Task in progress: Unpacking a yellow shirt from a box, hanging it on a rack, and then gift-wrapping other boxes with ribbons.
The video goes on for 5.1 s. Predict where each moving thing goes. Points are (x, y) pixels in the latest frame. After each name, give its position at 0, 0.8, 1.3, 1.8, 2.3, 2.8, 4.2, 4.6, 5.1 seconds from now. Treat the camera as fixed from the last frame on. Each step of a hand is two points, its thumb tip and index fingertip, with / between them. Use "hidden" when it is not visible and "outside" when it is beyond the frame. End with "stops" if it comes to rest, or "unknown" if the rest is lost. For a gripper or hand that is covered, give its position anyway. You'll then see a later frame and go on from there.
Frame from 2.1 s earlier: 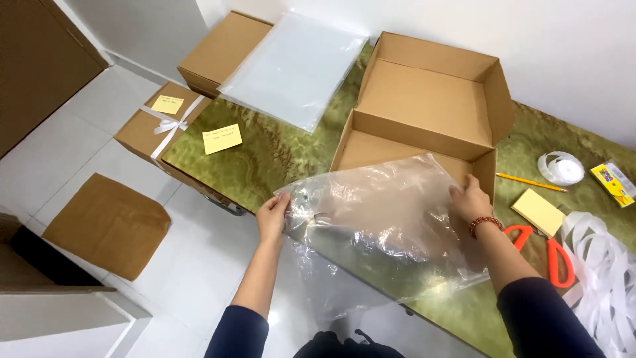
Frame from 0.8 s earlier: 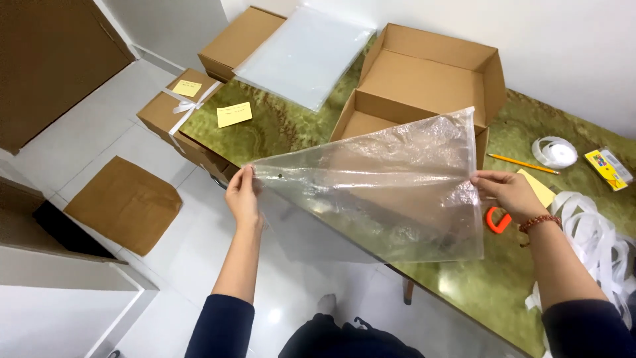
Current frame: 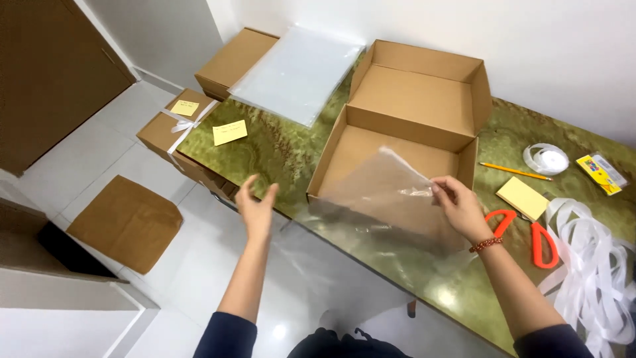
clear plastic zip bag: (383, 219) (360, 223) (309, 201) (294, 192) (294, 156) (291, 104) (297, 72) stops
left hand: (274, 184)/(254, 176) (341, 161)/(344, 160) (257, 149)/(260, 148) (223, 143)/(228, 142) (197, 92)/(185, 95) (215, 29)/(217, 21) (236, 85)/(235, 78) (248, 83)/(241, 75) (280, 108)/(279, 102)
right hand: (432, 189)/(427, 183) (376, 179)/(374, 181) (398, 210)/(402, 200) (352, 211)/(363, 195) (346, 114)/(344, 107) (337, 31)/(336, 33) (315, 86)/(329, 84) (305, 87)/(323, 84) (362, 87)/(359, 90)

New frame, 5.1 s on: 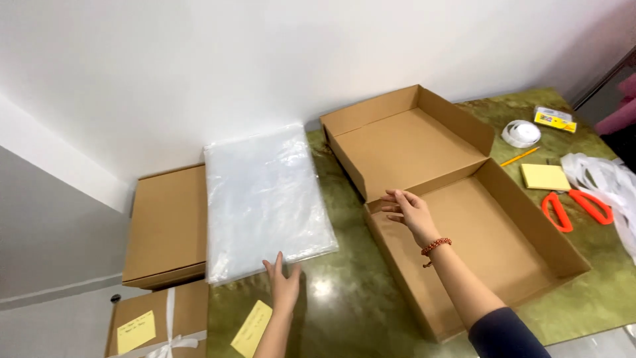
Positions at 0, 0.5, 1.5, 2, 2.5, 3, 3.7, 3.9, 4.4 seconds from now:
plain cardboard mailer box: (437, 189) (433, 192) (435, 194) (447, 199) (445, 205) (451, 214) (472, 223) (466, 219) (441, 171)
left hand: (297, 263)/(280, 252) (395, 253)/(376, 240) (372, 247)/(362, 233) (403, 233)/(364, 215) (432, 143)/(363, 112) (447, 142)/(390, 99) (398, 170)/(390, 147) (385, 173)/(386, 154) (393, 204)/(388, 188)
right hand: (397, 191)/(386, 193) (529, 163)/(522, 161) (512, 154)/(520, 129) (522, 191)/(524, 170) (522, 204)/(514, 195) (551, 206)/(569, 183) outside outside (552, 201)/(540, 196)

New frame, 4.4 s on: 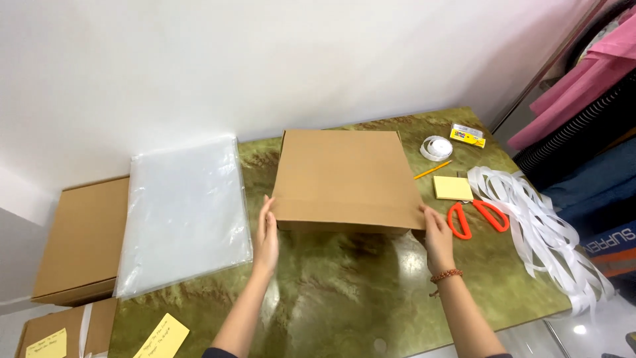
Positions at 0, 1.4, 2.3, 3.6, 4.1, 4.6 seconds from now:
plain cardboard mailer box: (346, 181) (347, 197) (341, 184) (343, 183) (343, 188) (337, 194)
left hand: (270, 212)/(274, 197) (276, 214)/(266, 211) (253, 181)/(220, 169) (237, 192)/(235, 162) (231, 197)/(236, 161) (253, 211)/(240, 171)
right hand: (426, 209)/(421, 204) (438, 211)/(422, 219) (459, 154)/(455, 140) (478, 168)/(444, 146) (472, 164)/(443, 149) (444, 175)/(441, 161)

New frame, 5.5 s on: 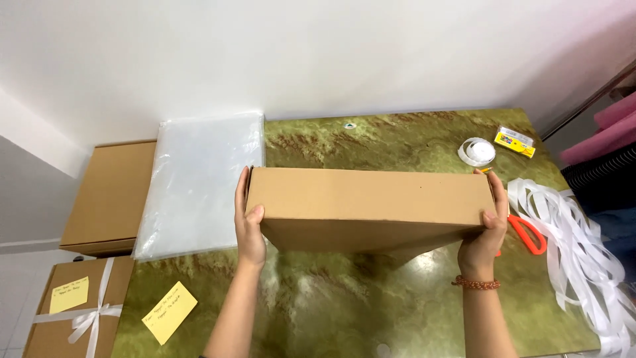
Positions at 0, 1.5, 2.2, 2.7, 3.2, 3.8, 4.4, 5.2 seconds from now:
plain cardboard mailer box: (368, 207) (209, 306) outside outside outside outside outside outside
left hand: (263, 205)/(245, 165) (111, 312)/(139, 293) outside outside outside/(3, 284) (43, 236)/(54, 257) (83, 230)/(92, 243) outside
right hand: (485, 218)/(493, 173) (392, 153)/(357, 182) outside/(58, 261) (20, 246)/(74, 213) (52, 213)/(88, 206) (110, 223)/(126, 217) (126, 224)/(138, 218) (95, 258)/(92, 250)

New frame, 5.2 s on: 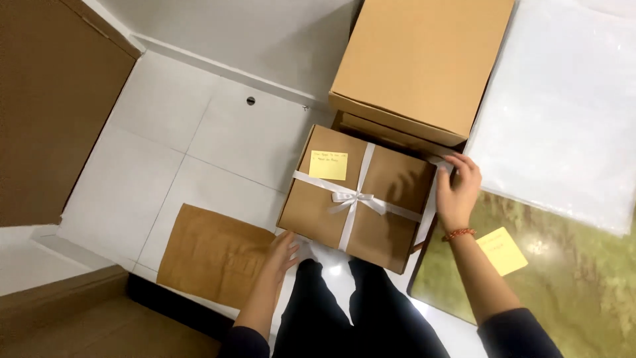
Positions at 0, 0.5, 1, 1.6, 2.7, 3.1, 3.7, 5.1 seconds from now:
cardboard gift box with yellow note: (358, 197) (360, 196) (360, 194) (360, 193) (339, 194) (326, 208) (327, 231) outside
white gift ribbon: (356, 198) (358, 197) (359, 196) (358, 195) (347, 186) (331, 194) (324, 212) outside
left hand: (292, 229)/(285, 232) (281, 227)/(278, 223) (288, 230)/(276, 218) (288, 231)/(275, 219) (259, 204)/(252, 198) (233, 196)/(237, 195) (222, 226)/(244, 219) outside
right hand: (443, 169)/(446, 158) (384, 255)/(418, 251) (388, 249)/(405, 263) (400, 249)/(395, 260) (376, 256)/(373, 261) (364, 284)/(363, 276) (405, 318)/(391, 305) outside

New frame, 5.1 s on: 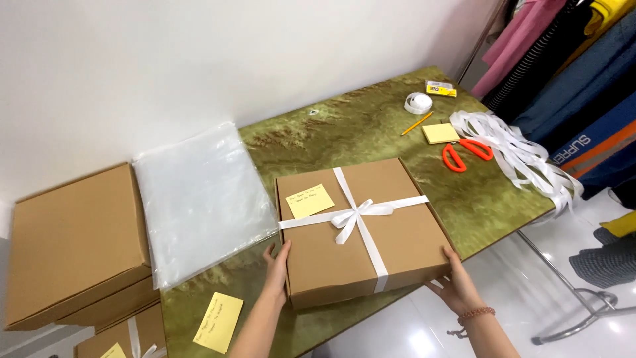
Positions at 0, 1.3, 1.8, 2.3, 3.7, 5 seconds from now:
cardboard gift box with yellow note: (360, 229) (352, 175) stops
white gift ribbon: (357, 213) (350, 167) (350, 166) (353, 163) (345, 164) (345, 174)
left hand: (288, 242)/(274, 244) (346, 189)/(342, 188) (349, 190)/(346, 193) (315, 192)/(315, 195) (353, 174)/(356, 179) (291, 252)/(281, 257)
right hand: (445, 248)/(441, 248) (378, 157)/(377, 160) (374, 154)/(375, 157) (400, 137)/(392, 137) (328, 130)/(328, 137) (355, 177)/(349, 169)

